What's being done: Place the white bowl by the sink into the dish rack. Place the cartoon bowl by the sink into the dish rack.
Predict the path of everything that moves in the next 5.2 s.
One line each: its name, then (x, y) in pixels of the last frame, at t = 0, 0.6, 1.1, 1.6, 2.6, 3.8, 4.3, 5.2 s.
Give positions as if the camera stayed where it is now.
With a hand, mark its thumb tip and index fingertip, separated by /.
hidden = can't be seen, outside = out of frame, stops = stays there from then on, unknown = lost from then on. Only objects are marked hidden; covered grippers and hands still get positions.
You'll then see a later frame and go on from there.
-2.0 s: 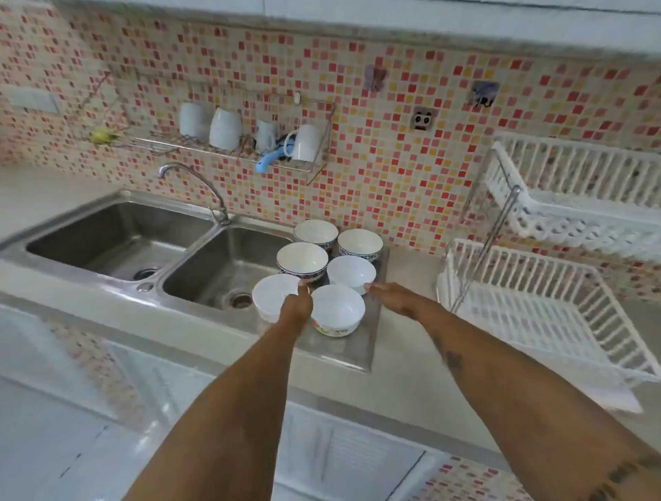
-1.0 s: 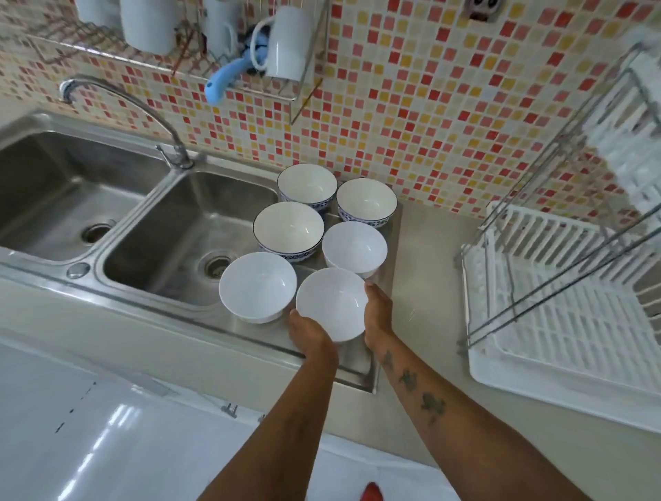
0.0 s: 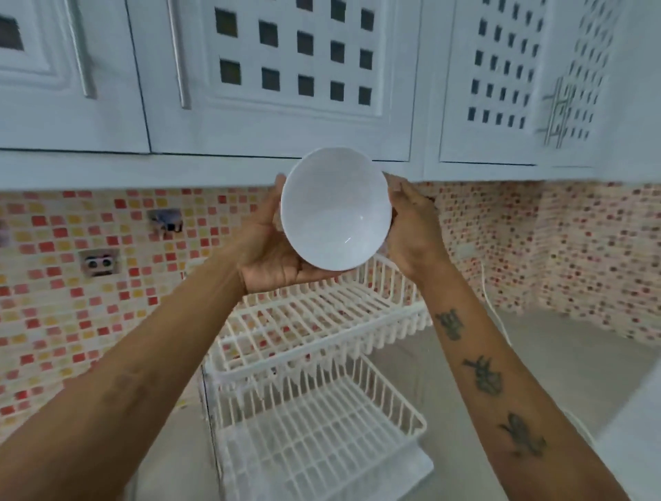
white bowl with cartoon print: (336, 209) (369, 283) (370, 294) stops
white cartoon bowl with green and orange print: outside outside outside outside outside outside (209, 254) (380, 237)
left hand: (295, 186)/(327, 216) (381, 300)/(348, 273) (376, 314)/(341, 277) (326, 252)/(289, 240) outside outside (147, 234)/(182, 229) (385, 253)/(361, 217)
right hand: (388, 184)/(370, 176) (367, 261)/(377, 268) (371, 275)/(378, 278) (333, 233)/(337, 249) outside outside (263, 223)/(249, 221) (408, 214)/(383, 237)

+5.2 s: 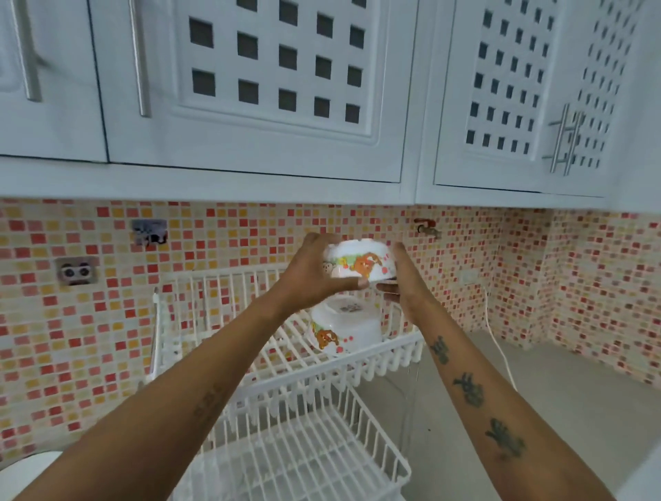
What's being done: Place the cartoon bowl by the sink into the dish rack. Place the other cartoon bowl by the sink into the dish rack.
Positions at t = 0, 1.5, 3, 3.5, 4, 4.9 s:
white cartoon bowl with green and orange print: (359, 262) (354, 321) (333, 324) stops
left hand: (365, 280)/(344, 239) (349, 350)/(339, 300) (91, 271)/(113, 283) outside outside outside
right hand: (395, 239)/(367, 262) (360, 295)/(360, 307) (145, 240)/(136, 269) outside outside (22, 483)/(17, 459)

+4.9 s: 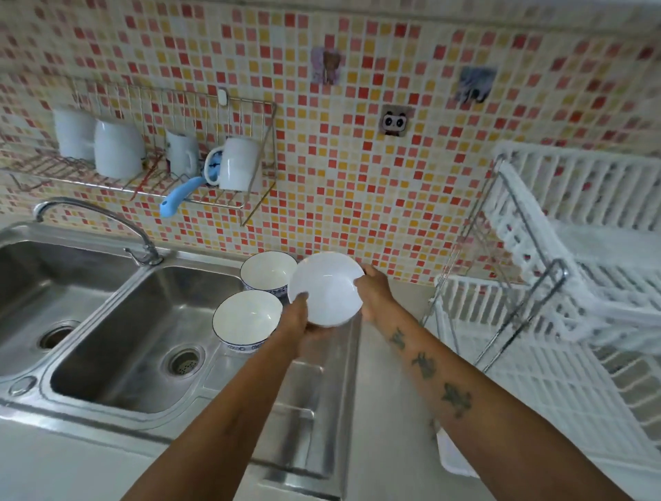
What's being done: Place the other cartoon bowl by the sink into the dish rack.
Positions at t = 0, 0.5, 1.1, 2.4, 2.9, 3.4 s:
white cartoon bowl with bear print: (326, 289) (491, 139) outside outside outside outside
left hand: (313, 293)/(313, 295) (451, 112)/(477, 133) outside outside outside outside
right hand: (358, 283)/(350, 265) (556, 151)/(551, 98) outside outside outside outside

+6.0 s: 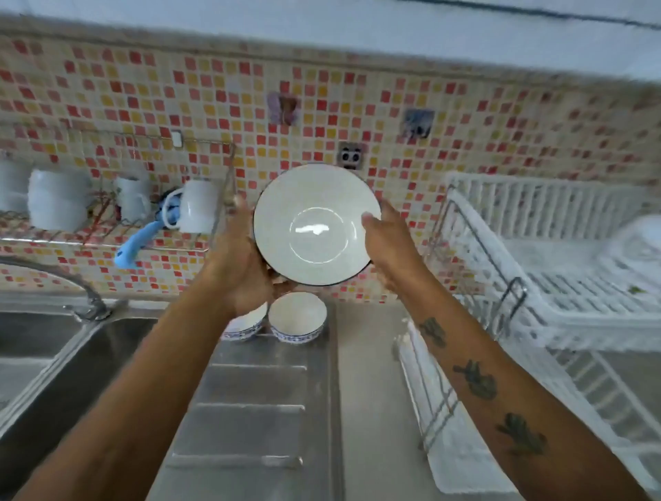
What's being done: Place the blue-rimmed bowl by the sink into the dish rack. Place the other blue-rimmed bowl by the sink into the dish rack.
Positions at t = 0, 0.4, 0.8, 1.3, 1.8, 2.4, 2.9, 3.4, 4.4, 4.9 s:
blue-rimmed bowl with geometric band: (316, 224) (602, 181) (641, 218) (574, 260) (561, 268) (553, 278) stops
blue-rimmed floral bowl: (297, 317) (297, 317) (297, 317) (297, 317) (297, 317) (297, 317) (297, 317) (297, 317) (304, 302) (373, 178)
left hand: (259, 203)/(298, 216) (545, 139)/(580, 185) (632, 162)/(612, 207) (603, 281)/(554, 220) (589, 301)/(552, 226) (590, 229)/(537, 190) (293, 242)/(279, 258) (245, 322)/(251, 344) (294, 324)/(285, 302) unknown
right hand: (367, 212)/(359, 195) outside outside (605, 224)/(573, 244) (588, 241)/(573, 253) (603, 176)/(576, 174) (308, 222)/(299, 215) (317, 307)/(324, 313) (328, 312)/(329, 296) (433, 194)/(437, 132)

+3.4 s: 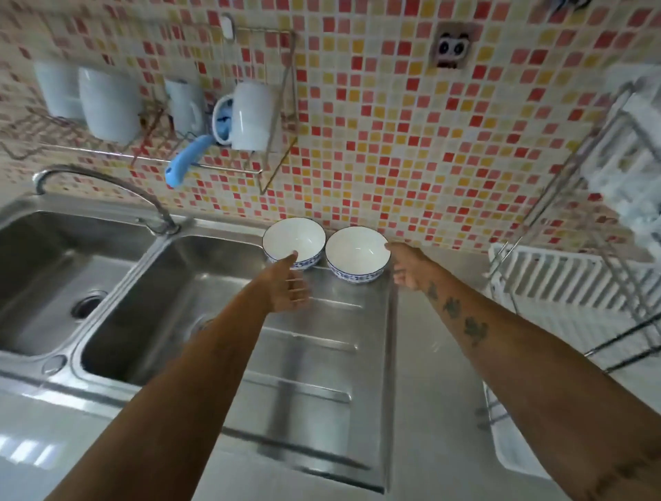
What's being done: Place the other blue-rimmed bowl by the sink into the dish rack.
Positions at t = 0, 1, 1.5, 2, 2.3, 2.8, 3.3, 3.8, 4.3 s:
blue-rimmed floral bowl: (357, 254) (366, 239) (545, 44) hidden outside outside outside outside outside
left hand: (301, 255)/(306, 279) (354, 262)/(345, 237) unknown
right hand: (381, 247)/(388, 254) (392, 253)/(396, 235) (648, 82)/outside unknown

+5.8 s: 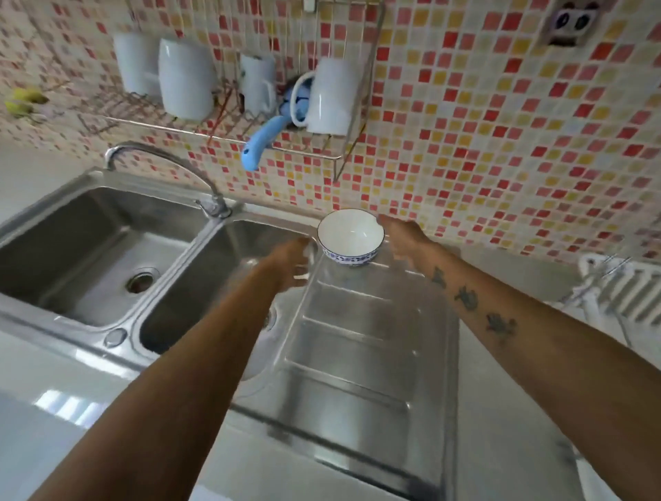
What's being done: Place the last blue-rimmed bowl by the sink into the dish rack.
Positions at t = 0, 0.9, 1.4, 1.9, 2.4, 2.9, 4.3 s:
blue-rimmed floral bowl: (350, 237) (352, 236) (460, 154) hidden hidden outside outside
left hand: (312, 244)/(317, 257) (337, 254)/(332, 239) (387, 131)/(418, 154) unknown
right hand: (374, 217)/(381, 226) (364, 255)/(371, 241) (497, 195)/(529, 152) unknown

